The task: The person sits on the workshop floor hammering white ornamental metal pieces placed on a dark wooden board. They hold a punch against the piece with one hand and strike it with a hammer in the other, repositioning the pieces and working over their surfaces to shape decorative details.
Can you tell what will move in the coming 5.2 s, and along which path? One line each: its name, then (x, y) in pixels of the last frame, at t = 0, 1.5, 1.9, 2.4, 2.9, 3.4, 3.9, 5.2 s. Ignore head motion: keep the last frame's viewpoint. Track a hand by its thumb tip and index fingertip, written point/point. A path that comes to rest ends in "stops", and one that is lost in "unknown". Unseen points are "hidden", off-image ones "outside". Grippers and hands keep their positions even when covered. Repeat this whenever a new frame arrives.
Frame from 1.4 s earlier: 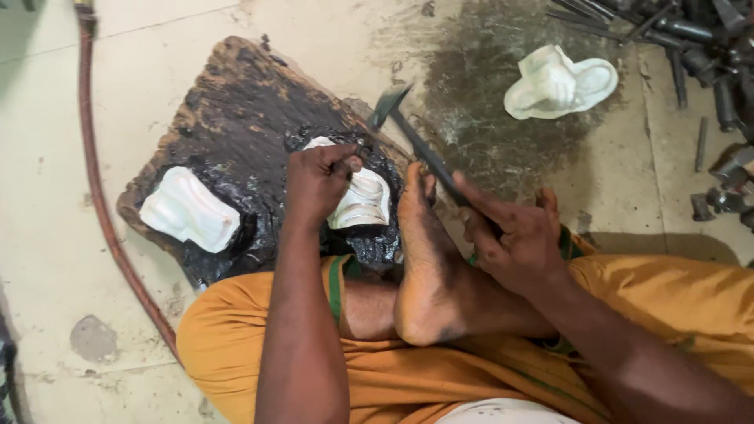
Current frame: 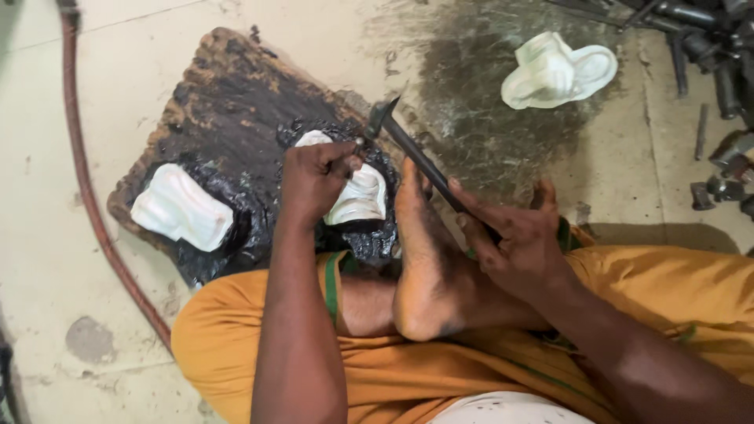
dark-handled metal hammer: (430, 171) (408, 159) (420, 152) (482, 151) (502, 172) (521, 194) stops
white foot-shaped metal piece with toes: (351, 183) (351, 183) (351, 183) (351, 183) (351, 183) (341, 157) (367, 106) (339, 162)
small steel punch: (359, 141) (343, 135) (348, 139) (302, 147) (258, 155) (283, 135) (221, 124) hidden
left hand: (353, 160)/(357, 146) (341, 149)/(341, 137) (352, 149)/(348, 138) (277, 129)/(279, 121) (267, 156)/(260, 152) (298, 147)/(293, 142) (230, 119)/(231, 106) (287, 151)/(293, 141)
right hand: (468, 227)/(457, 184) (450, 210)/(431, 167) (459, 214)/(443, 168) (513, 202)/(503, 172) (430, 197)/(419, 156) (361, 214)/(355, 134) (381, 170)/(387, 97) unknown

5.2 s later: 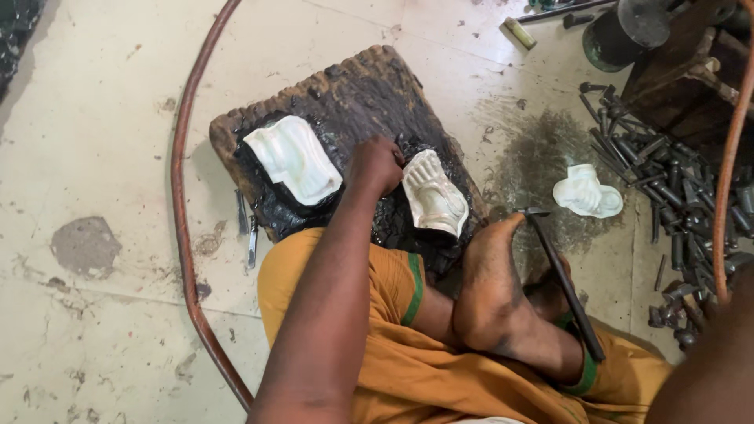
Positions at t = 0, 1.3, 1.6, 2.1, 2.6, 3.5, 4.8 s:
dark-handled metal hammer: (563, 283) (563, 283) (563, 283) (563, 283) (563, 283) (563, 283) (560, 268)
white foot-shaped metal piece with toes: (434, 194) (433, 197) (435, 196) (439, 192) (460, 138) (433, 193) (444, 177)
small steel punch: hidden (381, 163) (384, 162) (393, 157) (388, 124) hidden hidden
left hand: (395, 168)/(403, 162) (397, 178)/(393, 173) (399, 177)/(396, 171) (409, 163)/(407, 158) (420, 130)/(420, 112) (418, 185)/(402, 149) (435, 201)/(439, 156)

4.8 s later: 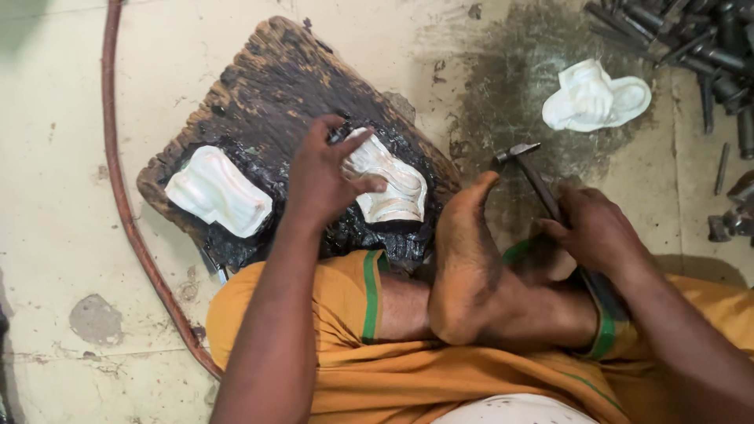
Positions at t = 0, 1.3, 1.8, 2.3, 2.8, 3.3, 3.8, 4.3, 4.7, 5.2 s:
dark-handled metal hammer: (557, 218) (644, 361) (619, 215) (462, 146) (464, 134) (460, 133) (457, 144) (457, 155) (463, 146) (452, 154)
left hand: (381, 189)/(368, 136) (370, 202)/(383, 151) (388, 165)/(349, 108) (367, 165)/(369, 114) (362, 151)/(370, 122) (362, 149)/(371, 121) (361, 159)/(370, 122) (363, 154)/(370, 120) (361, 146)/(371, 121) (363, 152)/(372, 120)
right hand: (546, 217)/(562, 177) (637, 397)/(633, 358) (611, 241)/(621, 196) (482, 173)/(462, 136) (479, 168)/(458, 130) (473, 162)/(450, 131) (471, 171)/(448, 137) (477, 175)/(457, 156) (481, 173)/(459, 147) (474, 170)/(455, 147)

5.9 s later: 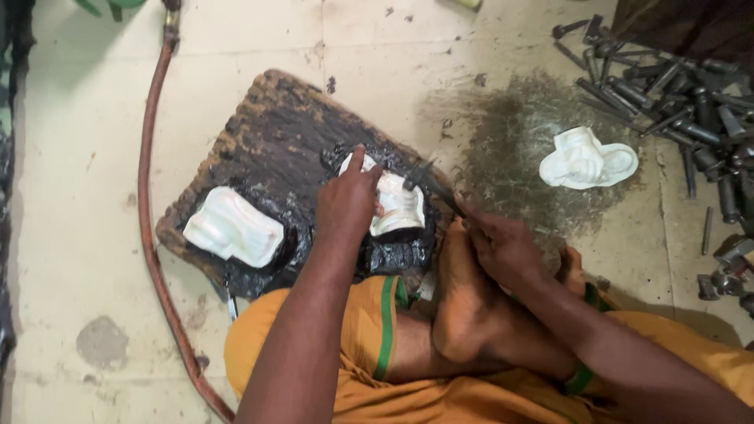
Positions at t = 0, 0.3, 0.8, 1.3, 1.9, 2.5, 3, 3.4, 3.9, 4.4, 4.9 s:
dark-handled metal hammer: (457, 207) (469, 189) (469, 189) (442, 280) (441, 282) (420, 283) (427, 280) (442, 262) (461, 253) (550, 230) (564, 217)
left hand: (371, 186)/(380, 166) (372, 199)/(380, 167) (371, 200)/(378, 171) (369, 194)/(376, 170) (371, 180)/(374, 170) (370, 185)/(374, 171) (371, 188)/(372, 174) (373, 183)/(370, 169) (367, 185)/(373, 170) (370, 187)/(329, 127) (330, 173)/(335, 164)
right hand: (473, 224)/(464, 193) (482, 214)/(467, 182) (475, 213)/(459, 182) (437, 261)/(456, 221) (440, 252)/(449, 217) (415, 271)/(428, 232) (420, 262)/(429, 221) (430, 241)/(430, 201) (451, 234)/(451, 205) (536, 229)/(547, 191) (568, 223)/(557, 197)

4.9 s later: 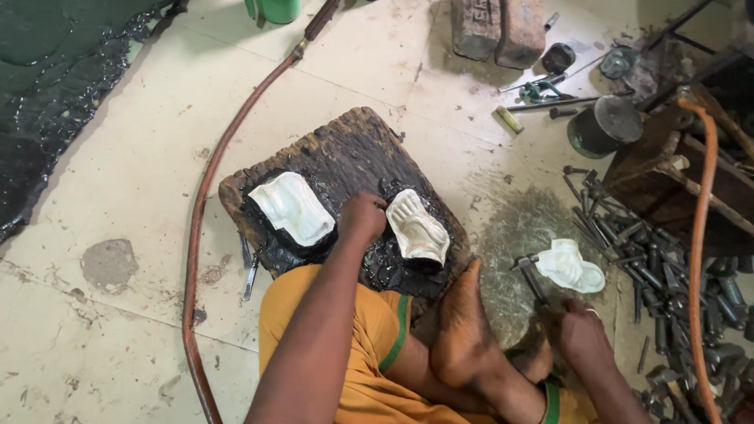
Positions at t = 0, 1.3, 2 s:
white foot-shaped metal piece with toes: (417, 227) (486, 219) (418, 226)
left hand: (379, 210)/(385, 204) (377, 156)/(377, 150) (412, 220)/(395, 194)
right hand: (545, 317)/(541, 294) (496, 236)/(499, 224) (423, 297)/(451, 243)

